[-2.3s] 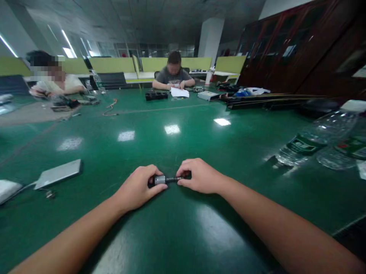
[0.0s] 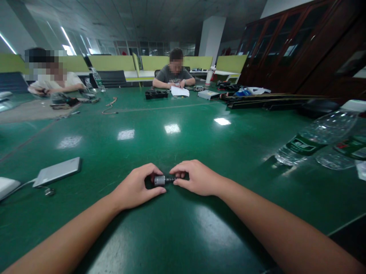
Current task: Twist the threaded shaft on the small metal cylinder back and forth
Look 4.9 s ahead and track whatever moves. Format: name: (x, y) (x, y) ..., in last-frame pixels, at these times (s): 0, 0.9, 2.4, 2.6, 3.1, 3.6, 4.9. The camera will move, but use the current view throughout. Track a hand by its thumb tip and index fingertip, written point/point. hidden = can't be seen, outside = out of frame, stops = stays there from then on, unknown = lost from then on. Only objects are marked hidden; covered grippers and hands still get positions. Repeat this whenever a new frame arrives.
small black coil spring: (175, 178) (174, 180) (177, 180) (178, 180) (181, 180) (182, 180) (190, 176)
right hand: (176, 183)/(170, 176) (171, 185)/(168, 182) (175, 185)/(173, 182) (175, 185)/(173, 181) (178, 185)/(177, 182) (179, 185)/(178, 182) (190, 181)/(189, 180)

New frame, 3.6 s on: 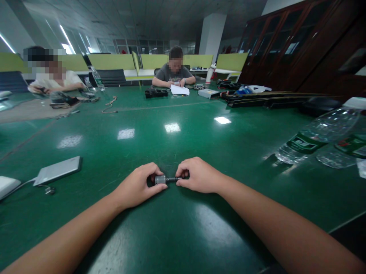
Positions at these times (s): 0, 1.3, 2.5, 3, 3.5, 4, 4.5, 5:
small black coil spring: (182, 178) (190, 174) (175, 178) (175, 179) (177, 178) (179, 179) stops
right hand: (179, 183)/(178, 180) (191, 180)/(189, 178) (172, 183)/(168, 180) (170, 184)/(167, 182) (173, 184)/(169, 181) (175, 183)/(171, 181) (176, 183)/(174, 181) (178, 183)/(175, 180)

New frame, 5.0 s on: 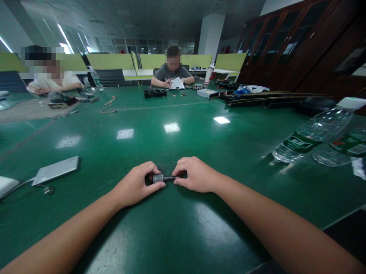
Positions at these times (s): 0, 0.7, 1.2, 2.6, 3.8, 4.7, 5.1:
small black coil spring: (179, 177) (183, 175) (186, 174) (170, 179) (173, 178) (177, 178) (178, 177)
right hand: (176, 182)/(173, 180) (178, 181)/(176, 179) (184, 179)/(180, 177) (168, 182)/(164, 180) (171, 182)/(166, 180) (175, 182)/(171, 179) (175, 182)/(172, 179)

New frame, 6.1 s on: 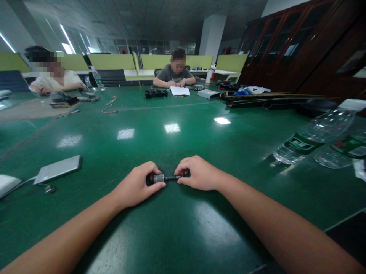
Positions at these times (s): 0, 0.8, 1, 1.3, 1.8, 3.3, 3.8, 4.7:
small black coil spring: (183, 176) (185, 175) (186, 174) (188, 173) (186, 174) (174, 178) (175, 178) (177, 178)
right hand: (180, 182)/(176, 178) (182, 180)/(177, 178) (182, 181)/(178, 178) (187, 179)/(183, 176) (184, 180)/(179, 176) (169, 183)/(166, 179) (171, 182)/(167, 180) (174, 183)/(171, 180)

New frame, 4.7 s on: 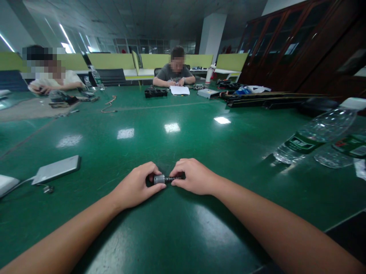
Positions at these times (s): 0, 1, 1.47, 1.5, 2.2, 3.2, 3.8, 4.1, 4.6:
small black coil spring: (177, 178) (181, 177) (182, 176) (182, 176) (184, 175) (186, 175) (179, 176) (172, 180) (173, 180)
right hand: (173, 183)/(170, 180) (177, 182)/(174, 179) (178, 182)/(174, 178) (178, 182)/(174, 179) (179, 181)/(176, 177) (185, 181)/(181, 178) (176, 181)/(173, 177) (170, 182)/(166, 180) (170, 184)/(166, 181)

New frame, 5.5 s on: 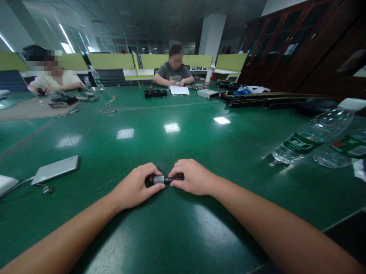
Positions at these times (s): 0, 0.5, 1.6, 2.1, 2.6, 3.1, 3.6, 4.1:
small black coil spring: (175, 179) (177, 179) (179, 178) (182, 177) (183, 176) (185, 175) (186, 175) (177, 178)
right hand: (172, 184)/(168, 181) (173, 183)/(171, 181) (176, 184)/(174, 180) (178, 183)/(175, 180) (180, 183)/(177, 180) (182, 182)/(178, 180) (185, 181)/(181, 179) (174, 183)/(172, 181)

